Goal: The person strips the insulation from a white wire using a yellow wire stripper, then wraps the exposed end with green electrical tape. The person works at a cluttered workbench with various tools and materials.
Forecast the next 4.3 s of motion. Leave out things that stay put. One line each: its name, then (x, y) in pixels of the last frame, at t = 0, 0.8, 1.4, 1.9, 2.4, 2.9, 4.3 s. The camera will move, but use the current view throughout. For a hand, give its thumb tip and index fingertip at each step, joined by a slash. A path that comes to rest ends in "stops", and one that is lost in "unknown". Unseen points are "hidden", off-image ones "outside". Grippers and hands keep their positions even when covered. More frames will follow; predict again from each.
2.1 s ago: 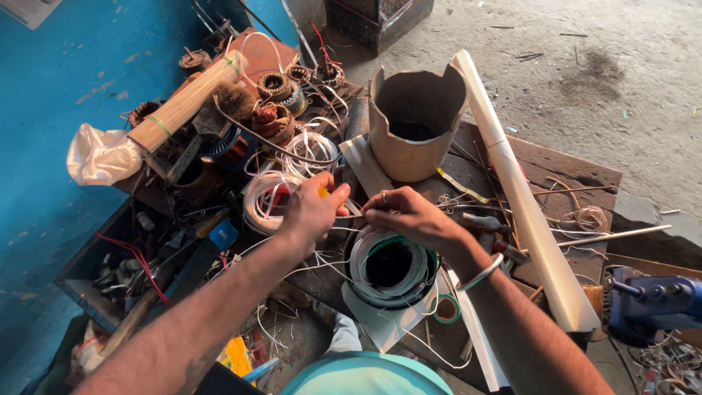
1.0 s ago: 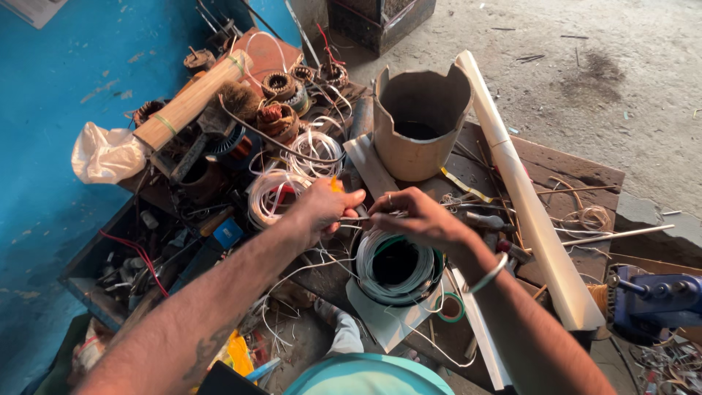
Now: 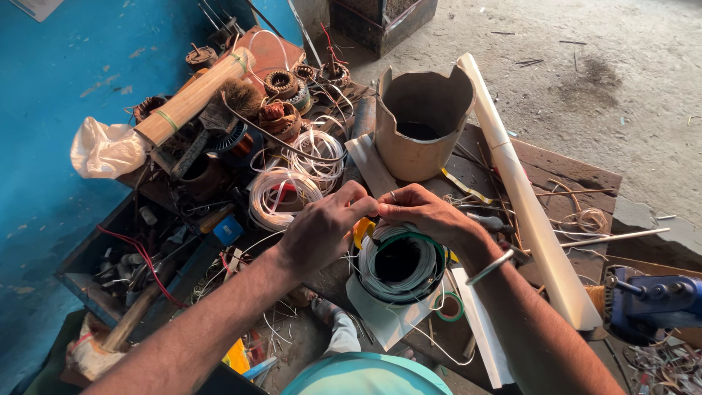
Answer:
yellow tape strip: (362, 229) (339, 193) (383, 225) (344, 186) (361, 241) (381, 204) (331, 175)
white wire: (371, 215) (352, 220) (289, 227) (350, 221) (357, 215) (356, 213) (350, 220)
left hand: (358, 221)/(375, 207) (364, 210)/(354, 221) (369, 230)/(371, 213) (361, 204)/(347, 213) (352, 222)/(356, 205) (368, 227)/(369, 206) (340, 192)/(339, 201)
right hand: (382, 210)/(373, 219) (364, 229)/(361, 216) (388, 204)/(384, 200) (359, 227)/(361, 214) (377, 209)/(368, 215) (386, 202)/(381, 193) (366, 214)/(362, 223)

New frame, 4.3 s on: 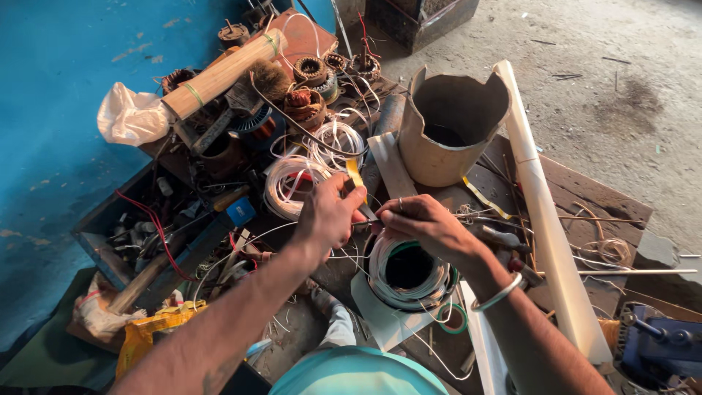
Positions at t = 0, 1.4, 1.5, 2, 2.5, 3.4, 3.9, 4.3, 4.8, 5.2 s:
yellow tape strip: (354, 173) (369, 204) (373, 236) (350, 175) (374, 247) (369, 202) (400, 236) (383, 222) (406, 256) (373, 209)
white wire: (367, 222) (365, 233) (369, 231) (301, 224) (365, 232) (372, 233) (313, 230) (294, 236) (310, 228) (298, 231)
left hand: (362, 191)/(358, 201) (384, 220)/(376, 228) (369, 202)/(369, 206) (366, 195)/(366, 202) (354, 208)/(353, 202) (393, 217)/(382, 227) (393, 239)/(393, 223) (400, 231)/(384, 241) (395, 245)/(388, 232) (398, 227)/(385, 238)
right hand: (385, 218)/(379, 226) (376, 238)/(377, 227) (385, 237)/(386, 225) (392, 219)/(388, 230) (381, 242)/(376, 231) (384, 243)/(375, 235) (415, 218)/(411, 215) (388, 250)/(389, 240) (408, 224)/(403, 219) (387, 244)/(390, 225)

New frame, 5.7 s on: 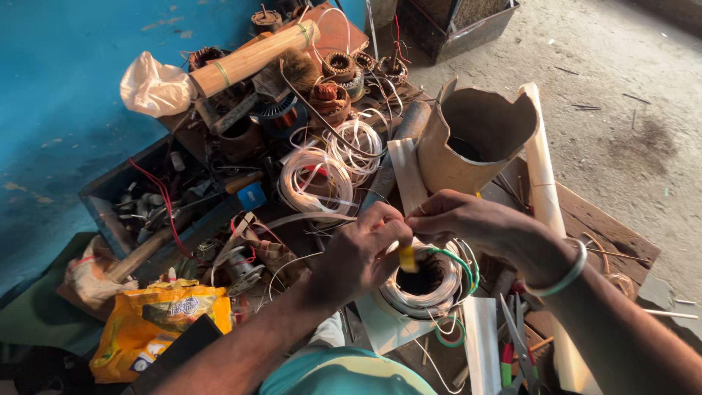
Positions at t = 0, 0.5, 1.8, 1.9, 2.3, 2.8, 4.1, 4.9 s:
yellow tape strip: (407, 258) (371, 200) (382, 227) (371, 185) (384, 212) (372, 223) (385, 210) (387, 227)
white wire: (324, 215) (310, 215) (307, 211) (306, 216) (307, 212) (311, 216) (315, 215) (324, 215)
left hand: (405, 248)/(408, 235) (395, 208)/(384, 224) (383, 214)/(381, 229) (377, 206)/(375, 226) (376, 192)/(386, 226) (390, 243)/(392, 241) (403, 245)/(403, 250) (410, 248)/(385, 199)
right hand: (416, 221)/(411, 221) (401, 246)/(403, 223) (396, 244)/(397, 230) (397, 245)/(397, 227) (401, 250)/(399, 241) (415, 257)/(403, 249) (413, 224)/(399, 223) (403, 214)/(413, 223)

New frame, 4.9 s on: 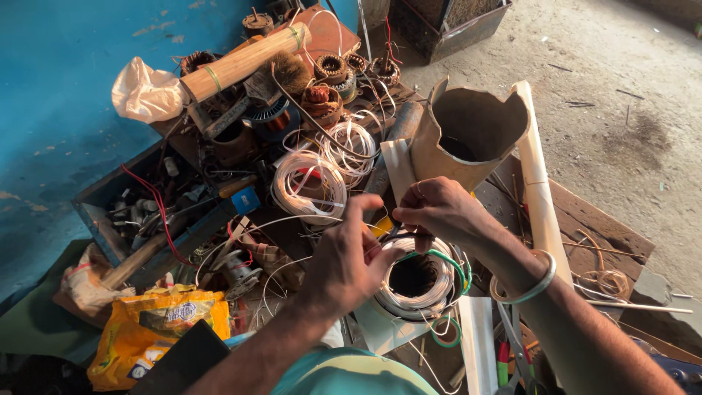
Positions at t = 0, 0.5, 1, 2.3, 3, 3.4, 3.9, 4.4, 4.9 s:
yellow tape strip: (382, 226) (377, 249) (372, 274) (372, 274) (372, 274) (372, 274) (372, 274) hidden hidden
green electrical tape roll: (445, 331) (445, 331) (445, 331) (445, 331) (445, 331) (445, 331) (463, 307) (456, 341) (423, 341)
white wire: (318, 216) (316, 216) (309, 217) (295, 220) (314, 217) (307, 215) (313, 210) (315, 220) (315, 220)
left hand: (404, 247)/(378, 199) (397, 238)/(396, 224) (392, 228)/(390, 245) (386, 217)/(391, 235) (389, 232)/(390, 217) (404, 214)/(406, 244) (387, 204)/(396, 236) (432, 327)/(435, 294) (415, 322)/(398, 316)
right hand: (398, 213)/(407, 222) (402, 212)/(414, 222) (408, 244)/(404, 222) (398, 242)/(403, 224) (390, 210)/(393, 225) (484, 253)/(478, 248) (460, 304)/(466, 299) (468, 323)/(512, 289) (435, 326)/(465, 299)

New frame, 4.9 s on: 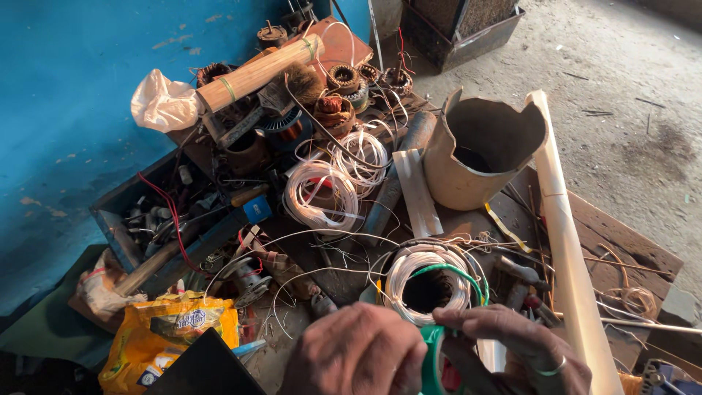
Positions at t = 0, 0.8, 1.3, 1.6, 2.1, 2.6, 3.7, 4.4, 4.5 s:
green electrical tape roll: (437, 360) (406, 323) (406, 279) (396, 273) (389, 239) (401, 260) (392, 248) (415, 226) (407, 231)
left hand: (429, 340)/(411, 334) (371, 269)/(377, 289) (379, 261)/(380, 244) (379, 262)/(389, 254) (395, 272)/(400, 262) (396, 259)/(388, 255) (398, 251)/(384, 232) (402, 264)/(403, 272) (410, 263)/(401, 261)
right hand: (449, 343)/(479, 318) (430, 350)/(423, 335) (422, 296)/(413, 289) (414, 300)/(411, 290) (403, 269)/(401, 238) (402, 234)/(416, 247) (387, 231)/(407, 245) (398, 242)/(419, 248) (397, 237)/(426, 251)

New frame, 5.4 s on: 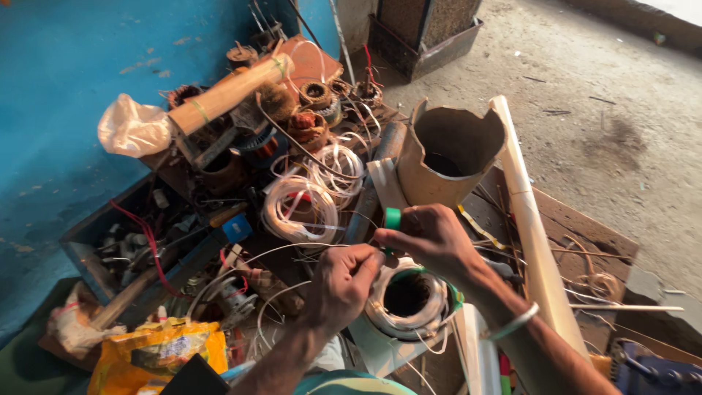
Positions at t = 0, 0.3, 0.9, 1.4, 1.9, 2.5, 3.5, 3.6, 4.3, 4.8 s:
green electrical tape roll: (394, 221) (383, 260) (383, 253) (399, 243) (393, 227) (393, 262) (395, 257) (398, 254) (409, 232) (402, 251)
white wire: (313, 245) (309, 246) (300, 243) (293, 247) (297, 247) (307, 248) (310, 240) (311, 241) (295, 239) (315, 238)
left hand: (379, 251)/(387, 269) (387, 257)/(374, 257) (370, 234)/(362, 239) (373, 243)/(372, 264) (379, 244)/(384, 268) (395, 256)/(387, 242) (405, 256)/(394, 241) (405, 251)/(398, 236) (387, 223)/(389, 245) (410, 253)/(403, 237)
right hand: (379, 237)/(393, 247) (373, 235)/(400, 256) (396, 231)/(394, 221) (446, 330)/(436, 305) (384, 254)/(392, 230) (387, 233)/(409, 259) (399, 239)/(414, 257) (398, 235)/(412, 255) (397, 257)/(407, 227) (401, 231)/(413, 250)

